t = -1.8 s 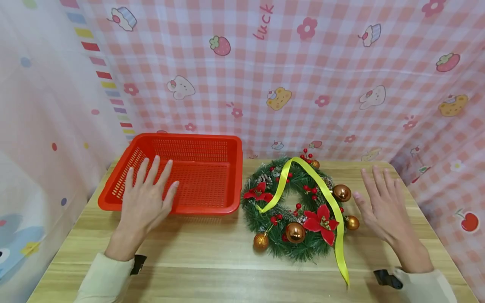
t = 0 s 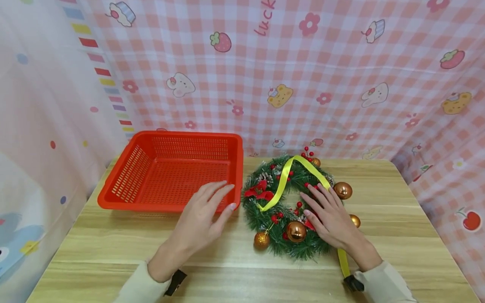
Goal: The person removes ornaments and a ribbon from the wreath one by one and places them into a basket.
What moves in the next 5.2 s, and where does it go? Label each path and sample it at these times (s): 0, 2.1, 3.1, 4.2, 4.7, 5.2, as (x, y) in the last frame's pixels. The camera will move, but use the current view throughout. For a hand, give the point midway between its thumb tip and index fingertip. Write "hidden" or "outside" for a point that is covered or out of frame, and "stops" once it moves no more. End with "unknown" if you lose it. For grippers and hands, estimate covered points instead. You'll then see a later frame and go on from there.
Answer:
small glittery gold ball ornament: (261, 241) (261, 227) (264, 220) (250, 198) (228, 185) (207, 178)
left hand: (235, 194) (262, 223) (265, 217) (252, 198) (232, 185) (209, 178)

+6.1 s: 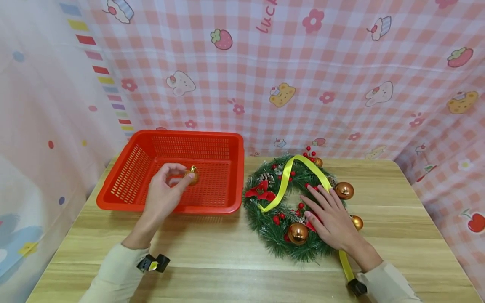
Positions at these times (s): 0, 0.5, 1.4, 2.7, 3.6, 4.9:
small glittery gold ball ornament: (192, 177) (222, 182) stops
left hand: (192, 171) (206, 171) (244, 184) stops

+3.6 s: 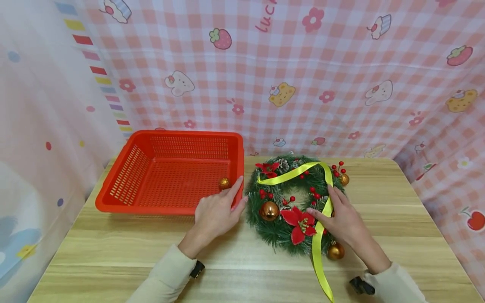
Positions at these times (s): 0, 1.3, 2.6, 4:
large shiny copper ball ornament: (269, 211) (269, 211) (269, 211) (264, 196)
right hand: (314, 194) (307, 179) unknown

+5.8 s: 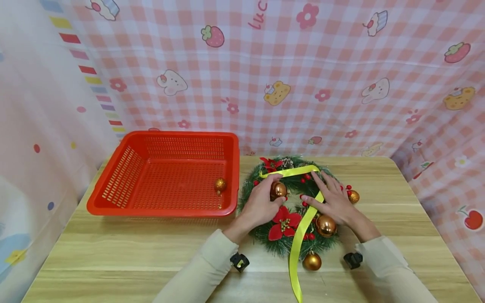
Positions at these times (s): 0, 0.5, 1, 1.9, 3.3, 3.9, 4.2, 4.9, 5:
large shiny copper ball ornament: (278, 190) (274, 187) (266, 186) (241, 179) (207, 181) (202, 182) stops
left hand: (281, 184) (278, 182) (270, 179) (246, 174) (213, 174) (208, 176) stops

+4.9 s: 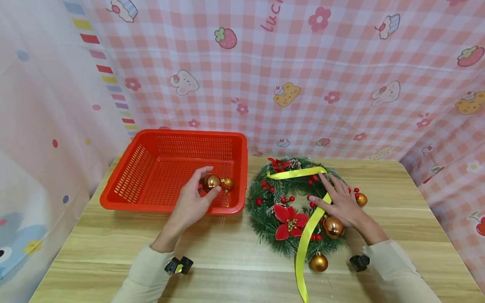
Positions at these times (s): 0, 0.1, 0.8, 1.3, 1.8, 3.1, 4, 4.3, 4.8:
large shiny copper ball ornament: (211, 183) (212, 184) (195, 193) (181, 201) stops
left hand: (218, 177) (218, 177) (225, 177) (242, 179) (245, 182) stops

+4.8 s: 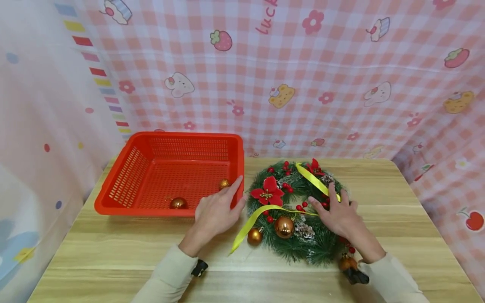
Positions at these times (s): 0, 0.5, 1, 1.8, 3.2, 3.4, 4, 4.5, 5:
matte gold ball ornament: (255, 237) (255, 237) (255, 237) (255, 237) (251, 222) (251, 222) (251, 221) (255, 223) (255, 220)
left hand: (244, 184) (243, 185) (243, 185) (243, 184) (261, 214) (259, 213) (255, 212) (258, 214) (260, 211)
right hand: (317, 188) (312, 181) (304, 188) (310, 183) (310, 183) unknown

